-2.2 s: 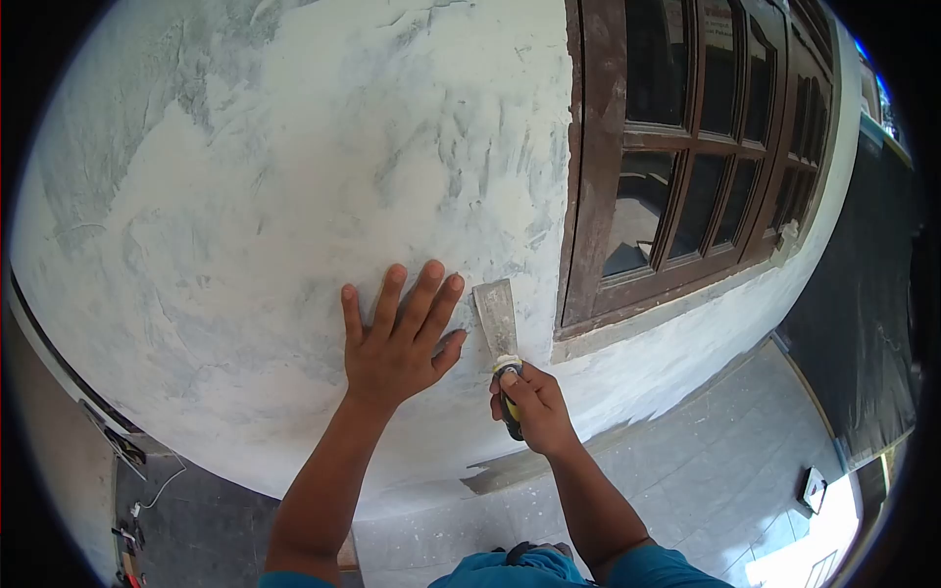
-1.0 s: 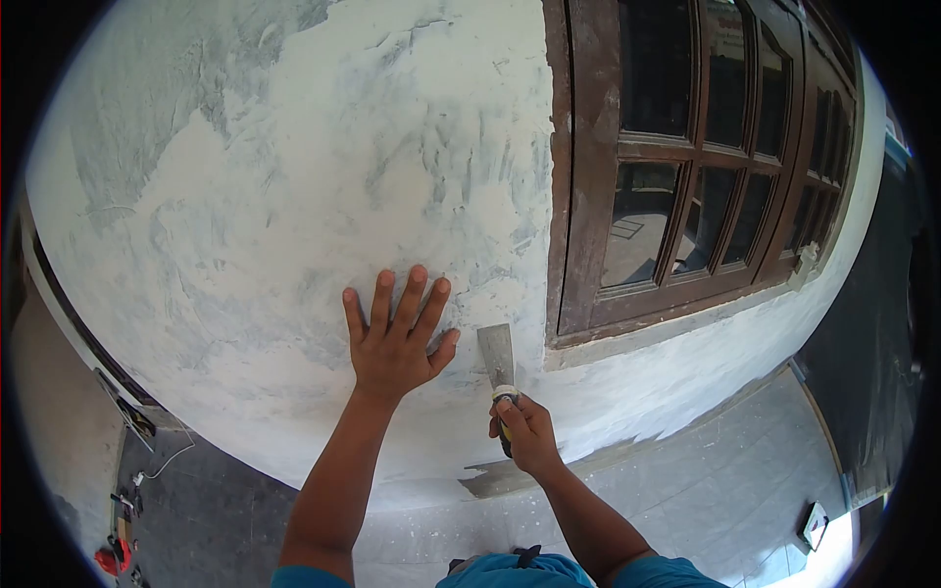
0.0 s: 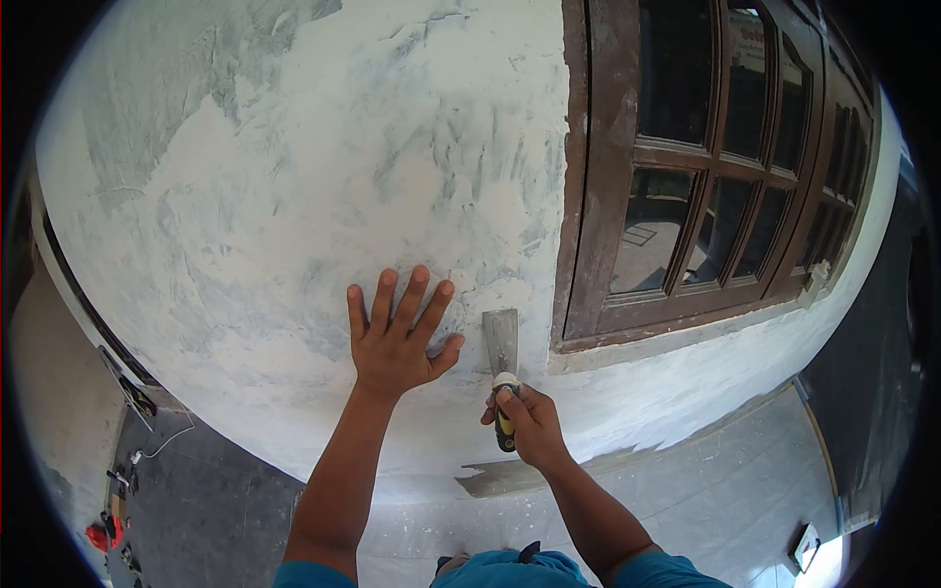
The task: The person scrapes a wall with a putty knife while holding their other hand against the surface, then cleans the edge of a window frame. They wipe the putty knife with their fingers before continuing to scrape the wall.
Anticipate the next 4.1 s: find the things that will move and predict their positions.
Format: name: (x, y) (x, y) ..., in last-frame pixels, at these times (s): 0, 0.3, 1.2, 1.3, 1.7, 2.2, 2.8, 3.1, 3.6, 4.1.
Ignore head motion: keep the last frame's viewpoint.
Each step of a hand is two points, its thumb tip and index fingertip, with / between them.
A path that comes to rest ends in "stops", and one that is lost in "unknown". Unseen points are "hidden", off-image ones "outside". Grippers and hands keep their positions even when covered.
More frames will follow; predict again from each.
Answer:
putty knife with black and yellow handle: (506, 378) (507, 381) (507, 357) (512, 383) (511, 374) (517, 378) (525, 371) (526, 390) (520, 374) (518, 368)
right hand: (503, 389)/(489, 401) (504, 400)/(494, 413) (506, 378)/(496, 393) (509, 396)/(501, 409) (510, 394)/(501, 410) (516, 397)/(505, 411) (522, 391)/(510, 406) (523, 402)/(513, 415) (519, 394)/(508, 411) (515, 389)/(504, 405)

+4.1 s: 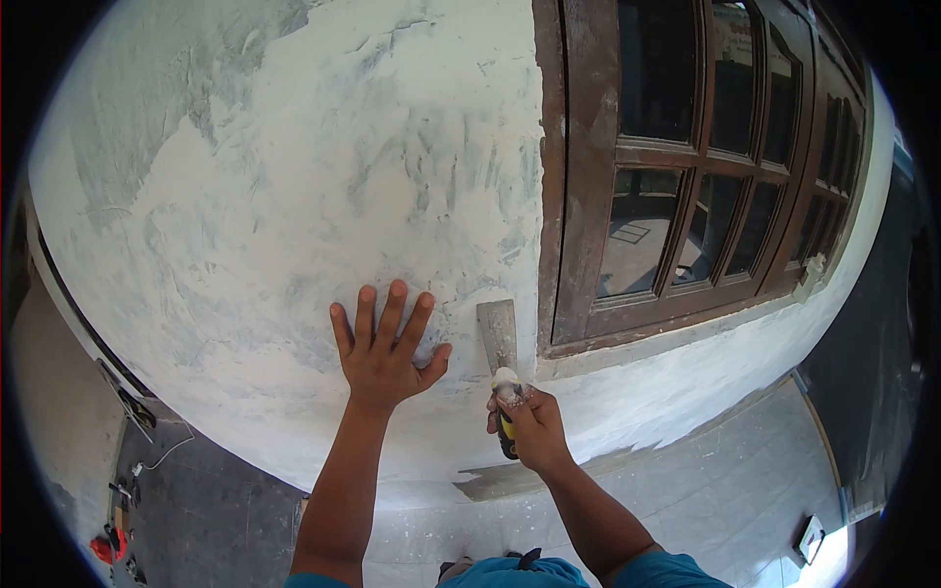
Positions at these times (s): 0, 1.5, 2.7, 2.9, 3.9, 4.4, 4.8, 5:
putty knife with black and yellow handle: (504, 376) (498, 390) (490, 377) (490, 386) (492, 396) stops
left hand: (443, 342)/(425, 294) (442, 341)/(431, 290) (444, 338)/(448, 286) unknown
right hand: (502, 398)/(491, 414) (494, 404)/(484, 421) (484, 396)/(474, 416) (486, 401)/(476, 417) (489, 406)/(478, 422) (486, 411)/(475, 424) stops

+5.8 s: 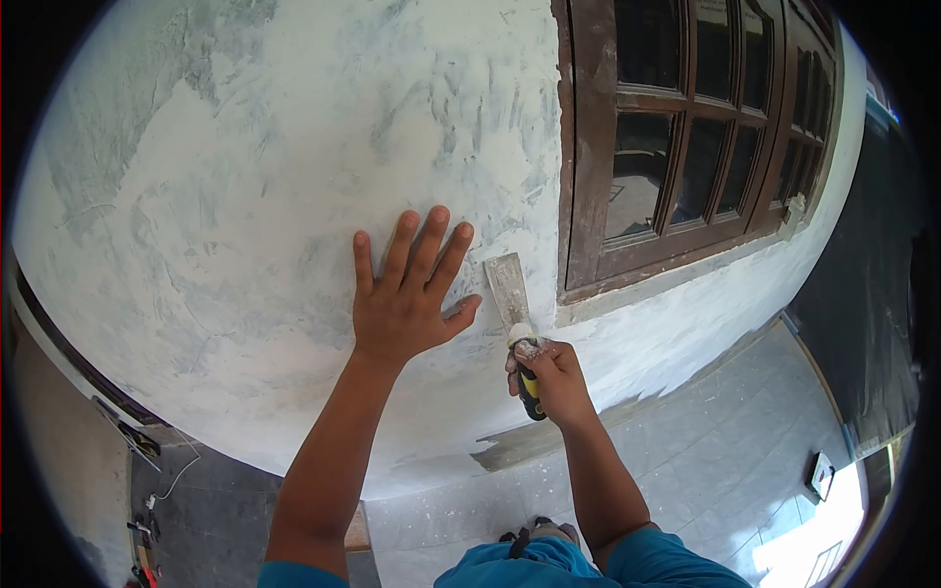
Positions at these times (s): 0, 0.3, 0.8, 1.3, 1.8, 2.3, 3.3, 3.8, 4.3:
putty knife with black and yellow handle: (520, 334) (525, 346) (523, 322) (524, 316) (532, 339) (535, 341) (530, 333) (542, 303) (542, 332)
right hand: (519, 354)/(512, 372) (521, 357)/(515, 375) (524, 342)/(517, 362) (525, 334)/(516, 360) (528, 353)/(519, 372) (531, 355)/(523, 376) (527, 345)/(518, 369) (538, 322)/(530, 344) (540, 347)/(532, 366)

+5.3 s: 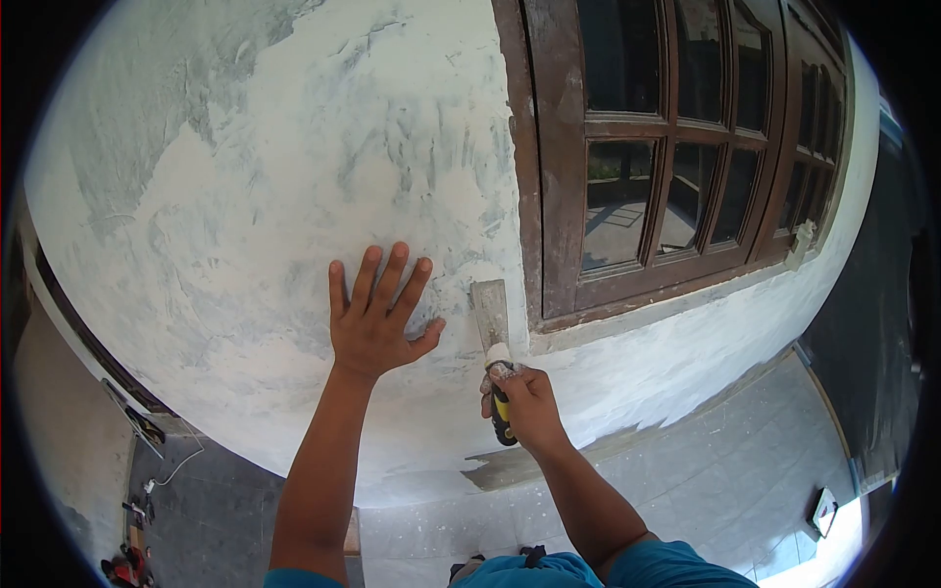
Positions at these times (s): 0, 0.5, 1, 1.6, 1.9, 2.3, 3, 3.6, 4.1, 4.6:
putty knife with black and yellow handle: (497, 356) (500, 365) (495, 356) (490, 356) (485, 371) (480, 362) (482, 371) (475, 362) (470, 368) (461, 380)
left hand: (434, 315)/(424, 262) (435, 315)/(424, 262) (431, 315)/(425, 262) (420, 313)/(426, 264) (423, 312)/(429, 262) (424, 313)/(429, 263) (423, 314)/(429, 263) (423, 314)/(430, 263) (421, 314)/(425, 259) (400, 323)/(397, 265)
right hand: (495, 374)/(488, 391) (497, 373)/(488, 391) (493, 368)/(484, 392) (488, 374)/(475, 386) (482, 385)/(472, 397) (477, 378)/(467, 391) (479, 382)/(470, 396) (471, 380)/(463, 397) (464, 379)/(455, 398) (456, 385)/(447, 402)

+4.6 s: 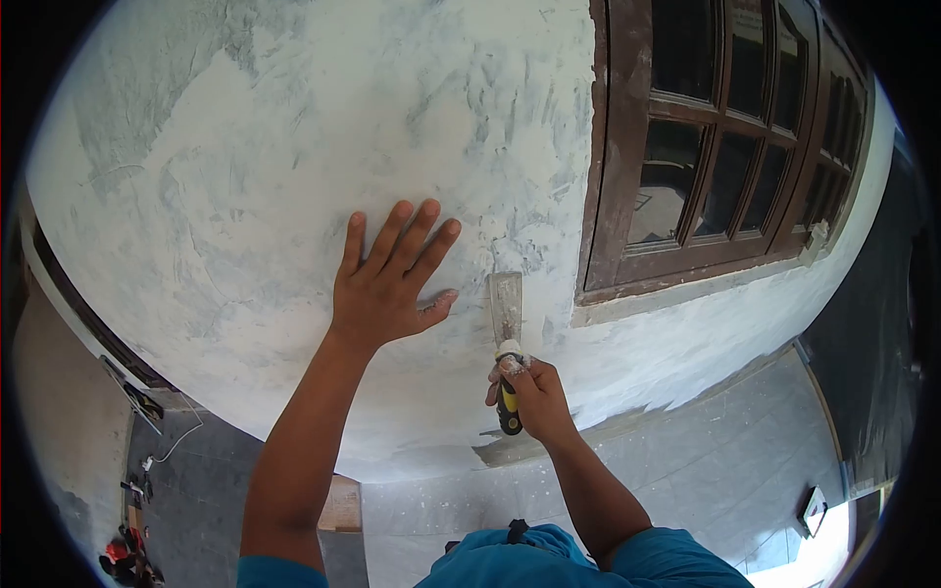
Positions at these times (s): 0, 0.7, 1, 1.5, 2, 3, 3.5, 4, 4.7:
putty knife with black and yellow handle: (509, 350) (495, 343) (487, 338) (485, 346) (493, 345) (524, 341) (534, 346) stops
right hand: (505, 355)/(493, 374) (492, 358)/(486, 380) (483, 355)/(475, 375) (481, 356)/(471, 376) (491, 354)/(477, 377) (522, 354)/(512, 372) (530, 357)/(520, 373) stops

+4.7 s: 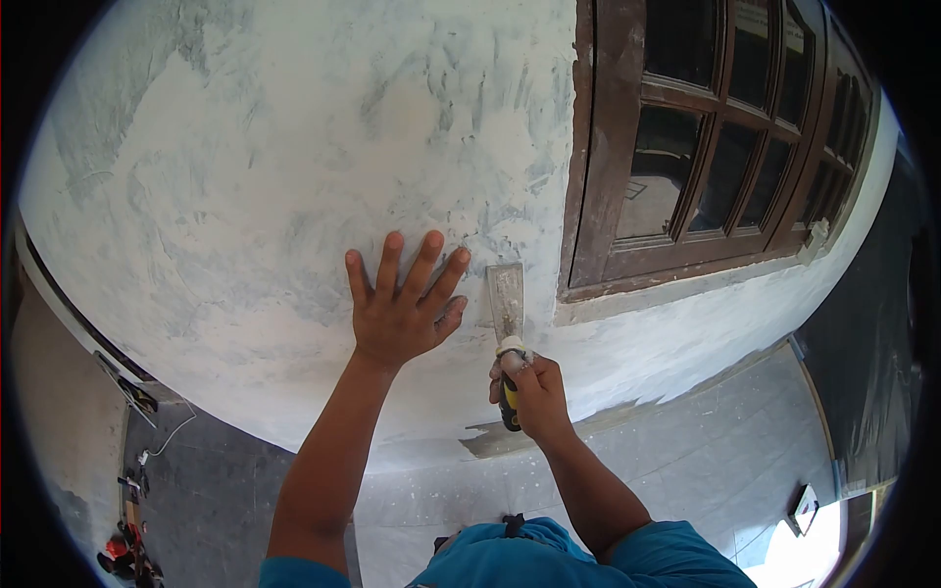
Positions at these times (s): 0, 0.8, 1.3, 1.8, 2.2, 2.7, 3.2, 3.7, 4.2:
putty knife with black and yellow handle: (510, 345) (505, 344) (505, 331) (502, 345) (500, 343) (505, 326) (501, 355) stops
right hand: (506, 352)/(494, 373) (499, 356)/(488, 375) (499, 348)/(486, 367) (497, 353)/(484, 373) (495, 351)/(483, 371) (500, 344)/(488, 365) (498, 364)/(488, 382) (497, 368)/(488, 384) (496, 371)/(488, 389)

